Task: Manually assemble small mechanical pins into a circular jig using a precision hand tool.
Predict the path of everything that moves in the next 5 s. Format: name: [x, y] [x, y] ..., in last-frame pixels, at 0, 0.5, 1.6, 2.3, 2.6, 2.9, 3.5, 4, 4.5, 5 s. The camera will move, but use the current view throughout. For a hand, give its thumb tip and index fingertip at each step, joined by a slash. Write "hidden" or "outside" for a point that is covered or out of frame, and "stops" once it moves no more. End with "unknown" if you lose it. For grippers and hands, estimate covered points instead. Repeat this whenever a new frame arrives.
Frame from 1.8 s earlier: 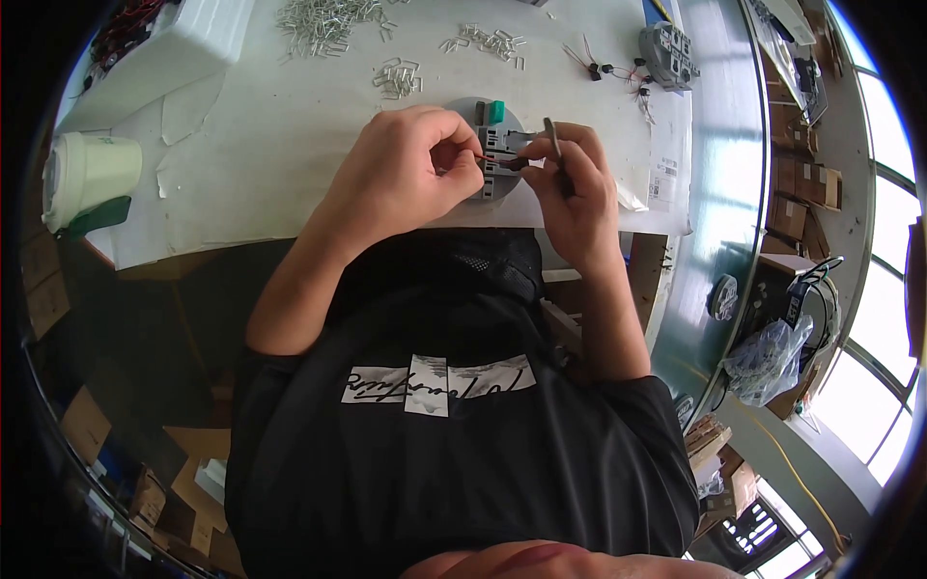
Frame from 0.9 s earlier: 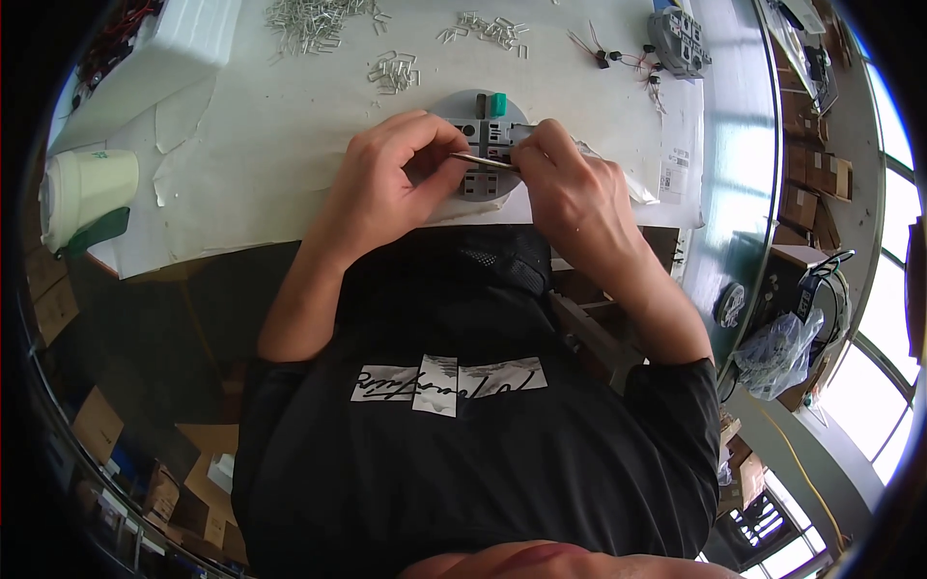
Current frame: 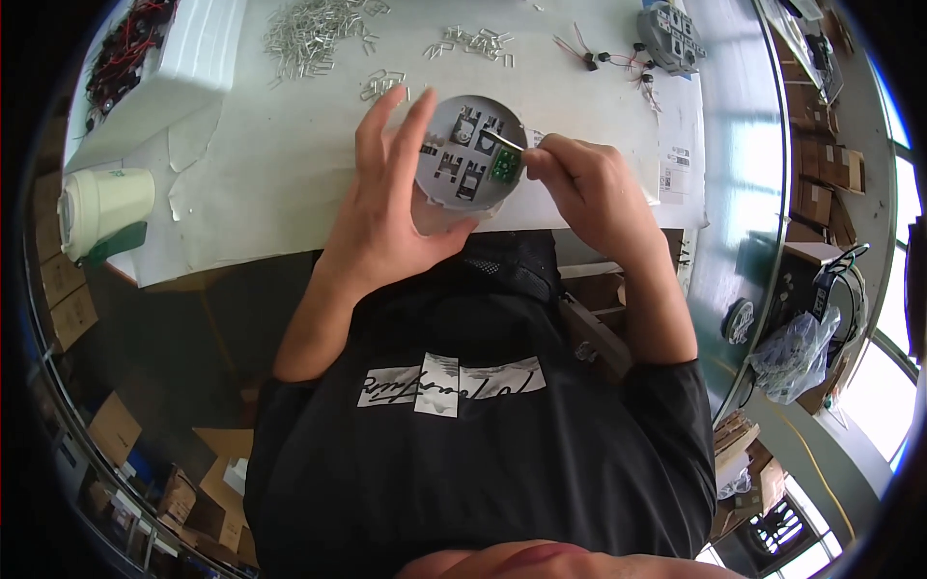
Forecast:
flat screwdriver with dark handle: [514, 148] [482, 163] [469, 155] [479, 155] [479, 155] [473, 160] [727, 157] [795, 170] [737, 71] [662, 67]
gray round plastic base: [471, 152] [479, 153] [479, 151] [478, 148] [478, 149] [481, 152] [502, 149] [755, 157] [780, 191] [780, 191]
gray round plastic base: [675, 35] [675, 35] [675, 35] [675, 35] [675, 35] [675, 35] [675, 35] [675, 35] [700, 24] [504, 157]
small green block: hidden hidden hidden hidden hidden hidden hidden [410, 154] [397, 129] [463, 131]
left hand: [473, 203]/[450, 97] [476, 208]/[444, 115] [474, 212]/[444, 119] [478, 209]/[441, 113] [478, 210]/[442, 112] [474, 211]/[443, 110] [425, 150]/[432, 113] [415, 156]/[422, 127] [418, 159]/[421, 127] [483, 210]/[495, 131]
right hand: [533, 147]/[540, 163] [508, 171]/[528, 180] [490, 163]/[524, 179] [497, 161]/[534, 175] [501, 160]/[534, 171] [498, 170]/[529, 176] [486, 194]/[521, 141] [769, 155]/[778, 167] [694, 64]/[694, 57] [649, 77]/[648, 65]

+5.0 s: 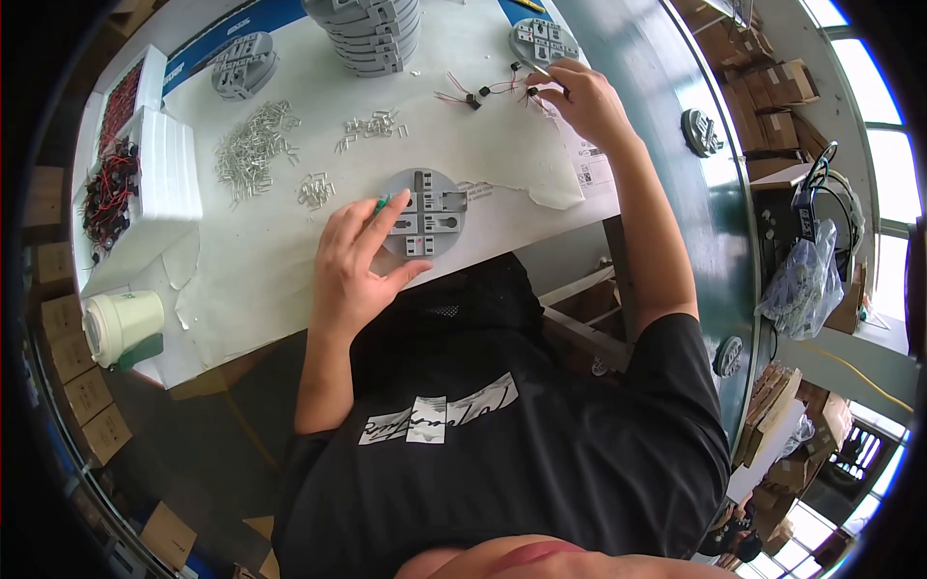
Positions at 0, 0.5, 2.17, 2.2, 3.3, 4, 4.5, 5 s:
flat screwdriver with dark handle: [545, 72] [532, 137] [446, 225] [445, 226] [433, 92] [429, 114] [465, 176] [463, 160]
small green block: [381, 204] [403, 166] [392, 194] [393, 195] [373, 195] [377, 194] [351, 202] [411, 186]
black buzzer with wires: [532, 91] [472, 159] [459, 220] [459, 221] [443, 215] [444, 214] [452, 213] [444, 219]
left hand: [424, 263]/[404, 195] [452, 212]/[424, 167] [436, 249]/[413, 192] [436, 251]/[412, 193] [426, 259]/[392, 194] [425, 258]/[394, 196] [381, 214]/[358, 183] [415, 192]/[406, 173]
right hand: [537, 87]/[532, 77] [468, 175]/[472, 156] [472, 227]/[460, 215] [474, 227]/[462, 216] [421, 135]/[426, 123] [414, 165]/[430, 153] [449, 186]/[450, 172] [454, 172]/[450, 174]

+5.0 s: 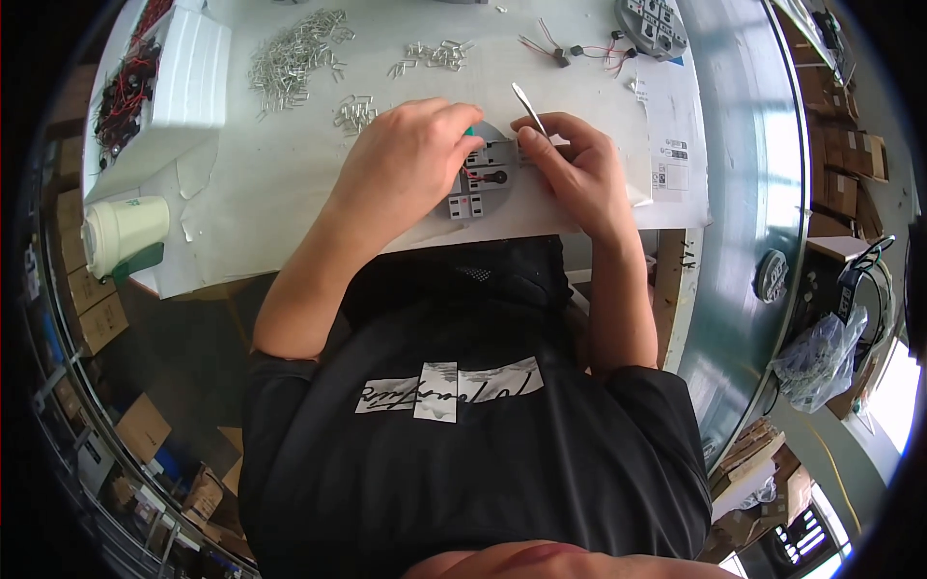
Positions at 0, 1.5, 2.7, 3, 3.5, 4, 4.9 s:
flat screwdriver with dark handle: [536, 119] [476, 160] [458, 160] [469, 164] [480, 258] [492, 180] [511, 65]
gray round plastic base: [478, 171] [407, 165] [408, 166] [409, 167] [484, 140] [767, 137] [732, 181]
gray round plastic base: [653, 25] [653, 25] [653, 25] [653, 25] [653, 25] [653, 25] [464, 168]
small green block: [471, 132] hidden hidden hidden hidden hidden [420, 130]
left hand: [473, 140]/[468, 116] [464, 212]/[430, 104] [467, 219]/[433, 108] [462, 219]/[428, 109] [424, 150]/[430, 111] [403, 161]/[409, 139] [457, 220]/[438, 131]
right hand: [523, 128]/[516, 129] [489, 161]/[523, 179] [475, 163]/[513, 172] [488, 166]/[526, 176] [478, 187]/[502, 143] [786, 138]/[792, 144] [493, 94]/[484, 81]

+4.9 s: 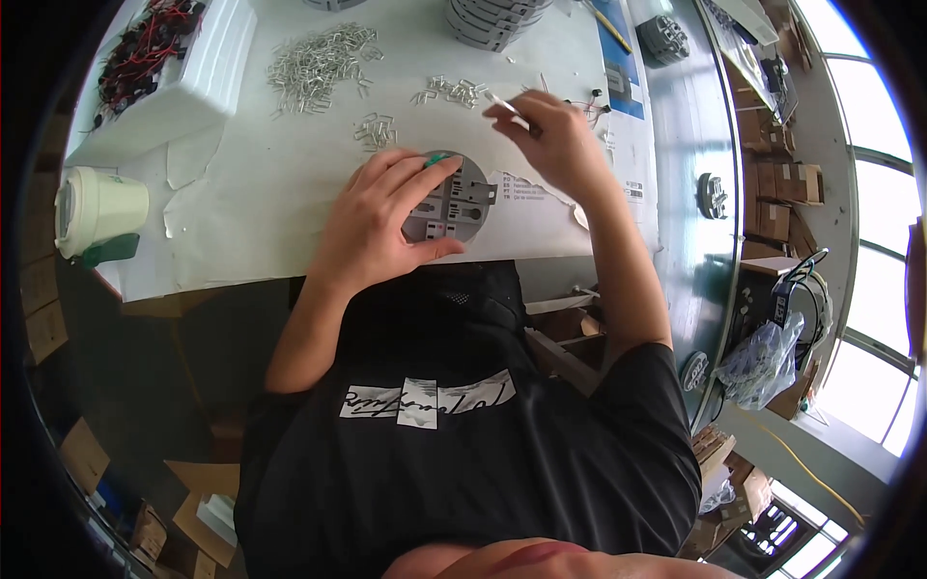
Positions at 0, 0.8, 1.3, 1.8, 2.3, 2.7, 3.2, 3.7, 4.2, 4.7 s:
flat screwdriver with dark handle: [513, 111] [526, 98] [501, 118] [506, 120] [497, 124] [515, 114] [570, 157] [571, 150] [543, 140] [469, 203]
gray round plastic base: [448, 200] [467, 187] [470, 188] [467, 189] [463, 189] [456, 188] [466, 191] stops
small green block: [435, 158] [433, 151] [437, 149] [435, 149] [433, 149] [446, 153] [461, 158] [462, 157] hidden hidden
right hand: [494, 135]/[487, 122] [490, 134]/[500, 132] [480, 140]/[491, 142] [482, 149]/[493, 154] [480, 152]/[486, 154] [494, 146]/[493, 150] [548, 147]/[533, 152] [566, 139]/[533, 140] [555, 151]/[522, 163] [488, 207]/[512, 222]

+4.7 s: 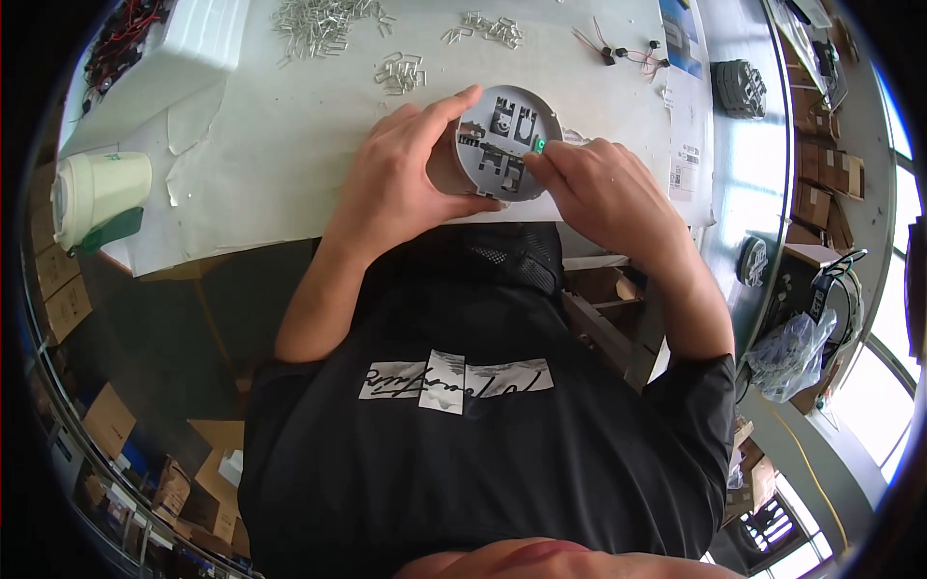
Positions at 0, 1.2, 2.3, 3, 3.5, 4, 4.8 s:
flat screwdriver with dark handle: [513, 153] [502, 147] [516, 143] hidden hidden [739, 145] [668, 75]
gray round plastic base: [508, 142] [508, 144] [503, 142] [798, 173] [779, 208] stops
gray round plastic base: [753, 88] [753, 88] [753, 88] [753, 88] [779, 181] [736, 115] [515, 134]
stack of gray round bases: [734, 88] [734, 88] [734, 88] [734, 88] [764, 176] [724, 119] [714, 109]
small green block: hidden hidden hidden [420, 120] hidden hidden [481, 102]
left hand: [490, 197]/[482, 87] [494, 196]/[485, 93] [487, 197]/[481, 96] [414, 127]/[430, 110] [424, 126]/[430, 112] [441, 146]/[444, 130] [491, 192]/[505, 105]
right hand: [535, 160]/[560, 179] [523, 153]/[554, 175] [529, 155]/[562, 179] [799, 179]/[805, 179] [711, 172]/[755, 153] [699, 142]/[721, 125] [632, 88]/[629, 73]

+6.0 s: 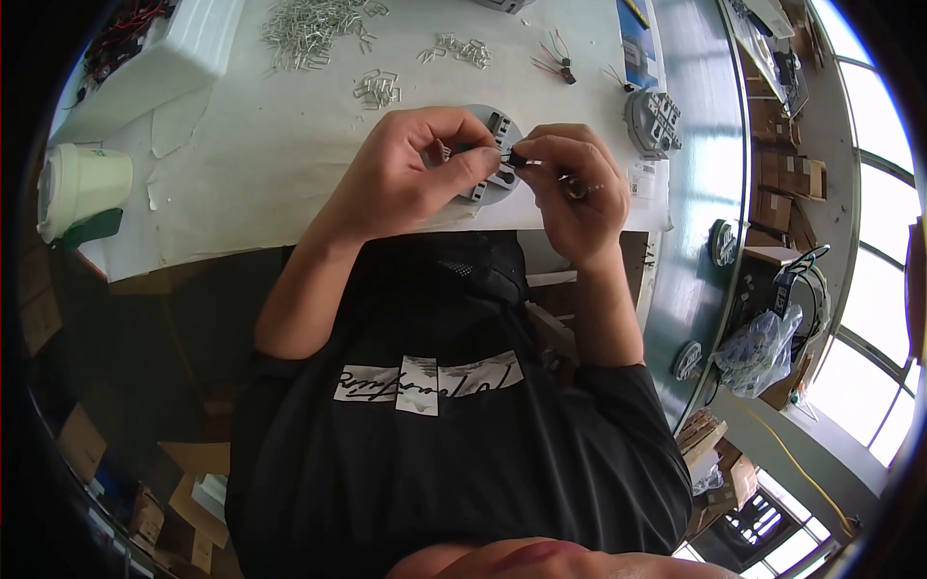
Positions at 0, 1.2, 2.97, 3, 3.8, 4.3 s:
flat screwdriver with dark handle: [579, 187] [588, 175] [442, 25] [440, 26] [520, 62] [504, 74]
gray round plastic base: [490, 152] [490, 152] hidden hidden [468, 151] [467, 154]
right hand: [517, 166]/[524, 145] [523, 182]/[533, 161] [446, 59]/[451, 50] [447, 56]/[452, 47] [494, 107]/[506, 94] [494, 114]/[503, 97]

